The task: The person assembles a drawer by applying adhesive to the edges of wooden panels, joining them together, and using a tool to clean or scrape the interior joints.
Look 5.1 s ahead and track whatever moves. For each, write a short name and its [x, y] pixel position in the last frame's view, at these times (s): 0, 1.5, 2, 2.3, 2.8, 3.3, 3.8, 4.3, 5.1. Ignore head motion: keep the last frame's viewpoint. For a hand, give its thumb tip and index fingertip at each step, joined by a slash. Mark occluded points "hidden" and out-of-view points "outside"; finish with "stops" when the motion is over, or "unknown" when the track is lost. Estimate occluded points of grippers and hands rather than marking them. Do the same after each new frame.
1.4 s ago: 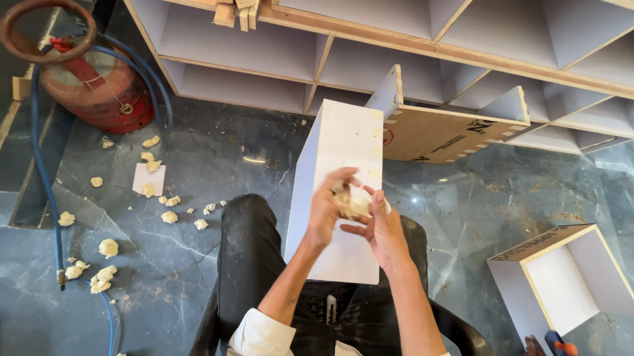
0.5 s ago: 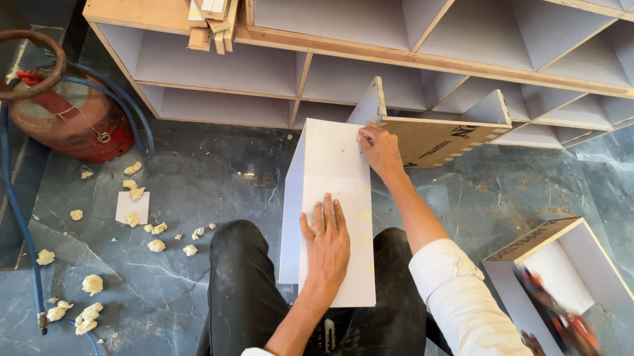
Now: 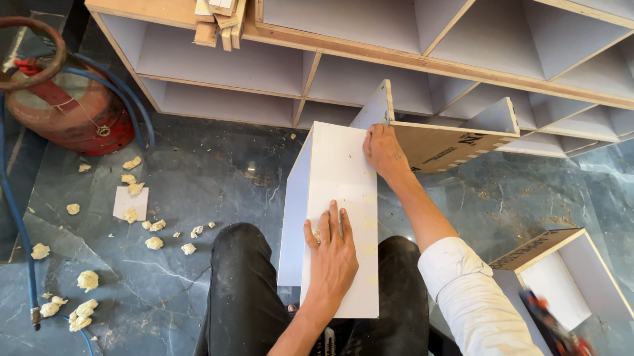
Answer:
left hand: [344, 242]/[339, 212] [338, 240]/[338, 214] [338, 238]/[345, 210] [346, 235]/[352, 205] [343, 235]/[352, 233] [351, 244]/[353, 238] stops
right hand: [367, 136]/[372, 133] [375, 133]/[380, 137] [390, 161]/[386, 164] [361, 223]/[357, 218] [369, 141]/[370, 136] [366, 142]/[370, 139] [369, 134]/[370, 130] [364, 136]/[368, 134] [369, 122]/[370, 122]

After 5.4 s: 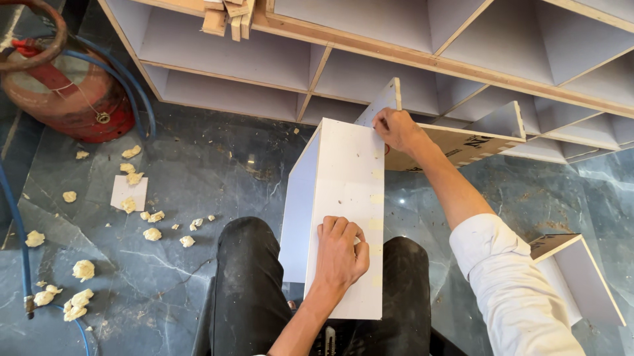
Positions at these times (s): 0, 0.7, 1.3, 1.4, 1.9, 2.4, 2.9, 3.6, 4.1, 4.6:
crumpled wad of yellowish tape: [356, 239] [357, 240] [344, 231] [333, 228] [347, 244] [337, 235] [338, 235] [341, 236] [339, 234] [346, 232]
left hand: [356, 244]/[359, 241] [356, 244]/[359, 241] [343, 232]/[351, 225] [338, 229]/[342, 216] [363, 233]/[361, 217] [348, 224]/[348, 220] [349, 223]/[349, 219] [351, 223]/[352, 218] [350, 224]/[350, 219] [354, 231]/[357, 220]
right hand: [378, 124]/[379, 123] [375, 121]/[375, 122] [404, 124]/[401, 127] [402, 139]/[398, 143] [365, 225]/[363, 222] [379, 167]/[385, 156] [378, 156]/[380, 154] [378, 158]/[385, 156] [404, 179]/[401, 179] [366, 206]/[371, 218]

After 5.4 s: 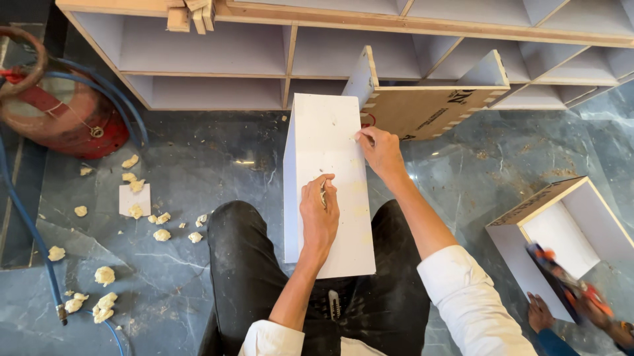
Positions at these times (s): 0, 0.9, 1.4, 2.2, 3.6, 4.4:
crumpled wad of yellowish tape: [323, 196] [333, 197] [332, 186] [321, 192] [323, 195] [313, 192]
left hand: [330, 184]/[331, 178] [339, 190]/[330, 165] [336, 189]/[331, 171] [324, 186]/[324, 177] [327, 188]/[327, 177] [316, 186]/[317, 179]
right hand: [360, 134]/[361, 133] [382, 163]/[379, 170] [340, 174]/[347, 173] [358, 172]/[357, 164] [387, 168]/[385, 170] [351, 195]/[357, 187]

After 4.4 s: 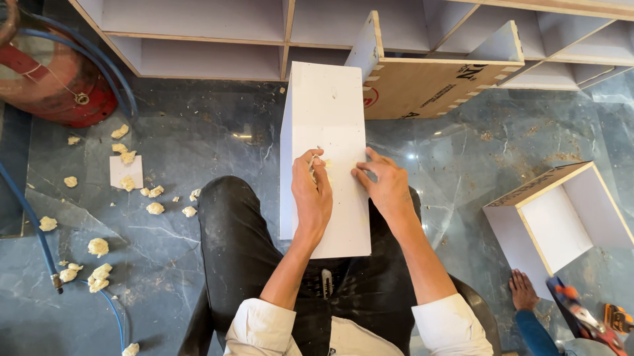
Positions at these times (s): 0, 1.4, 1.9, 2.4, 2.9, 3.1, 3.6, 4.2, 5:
crumpled wad of yellowish tape: [314, 167] [367, 173] [329, 175] [325, 173] [326, 174] [327, 174] [326, 175] [326, 177] [338, 177]
left hand: [318, 160]/[319, 154] [358, 184]/[357, 150] [326, 164]/[329, 158] [324, 161]/[327, 155] [325, 164]/[330, 157] [326, 164]/[331, 156] [325, 164]/[329, 157] [323, 164]/[327, 157] [339, 168]/[345, 164]
right hand: [354, 171]/[361, 163] [393, 172]/[391, 175] [358, 198]/[364, 192] [362, 197]/[365, 190] [366, 191]/[373, 185] [360, 198]/[366, 192] [370, 195]/[376, 194] [372, 190]/[379, 190] [368, 224]/[376, 213]

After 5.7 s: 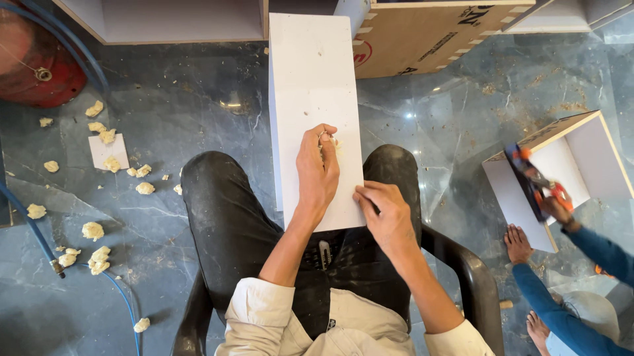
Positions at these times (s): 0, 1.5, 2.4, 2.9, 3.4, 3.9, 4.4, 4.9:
white laminated drawer box: [315, 121] [315, 121] [315, 121] [315, 121] [315, 121] [315, 121] [319, 126] [291, 114]
crumpled wad of yellowish tape: [328, 148] [346, 161] [388, 176] [380, 204] [371, 233] [135, 161] [79, 160] [79, 160]
left hand: [326, 134]/[332, 130] [338, 144]/[343, 141] [375, 211]/[375, 173] [386, 220]/[410, 178] [395, 249]/[404, 205] [161, 158]/[85, 179] [298, 157]/[284, 156] [286, 136]/[288, 145]
right hand: [358, 195]/[361, 187] [375, 174]/[360, 174] [416, 140]/[394, 162] [412, 193]/[363, 164] [431, 172]/[383, 175] [357, 166]/[357, 153] [326, 164]/[366, 139] [323, 143]/[344, 132]

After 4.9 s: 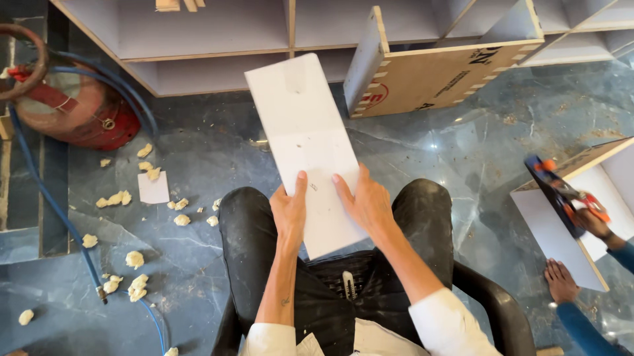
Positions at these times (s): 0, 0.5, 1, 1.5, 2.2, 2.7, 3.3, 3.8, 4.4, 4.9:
white laminated drawer box: [307, 153] [193, 124] [162, 97] [166, 94] [132, 97] [124, 101] [107, 111] [39, 89] [164, 176] [312, 177]
U-shaped printed plywood drawer frame: [444, 71] [444, 71] [433, 69] [423, 90] [383, 137] stops
left hand: [302, 174]/[305, 182] [203, 147]/[216, 146] [167, 123]/[186, 140] [168, 116]/[189, 132] [153, 114]/[162, 115] [143, 108]/[128, 106] [109, 123]/[108, 109] [69, 131]/[48, 104] [138, 198]/[90, 160] [371, 189]/[333, 123]
right hand: [337, 179]/[358, 168] [348, 123]/[355, 119] [416, 77]/[420, 44] [392, 107]/[392, 102] [284, 142]/[293, 110] [229, 76]/[234, 86] [232, 138]/[227, 124] [212, 133]/[208, 114] [262, 227]/[252, 209] [338, 272]/[337, 242]

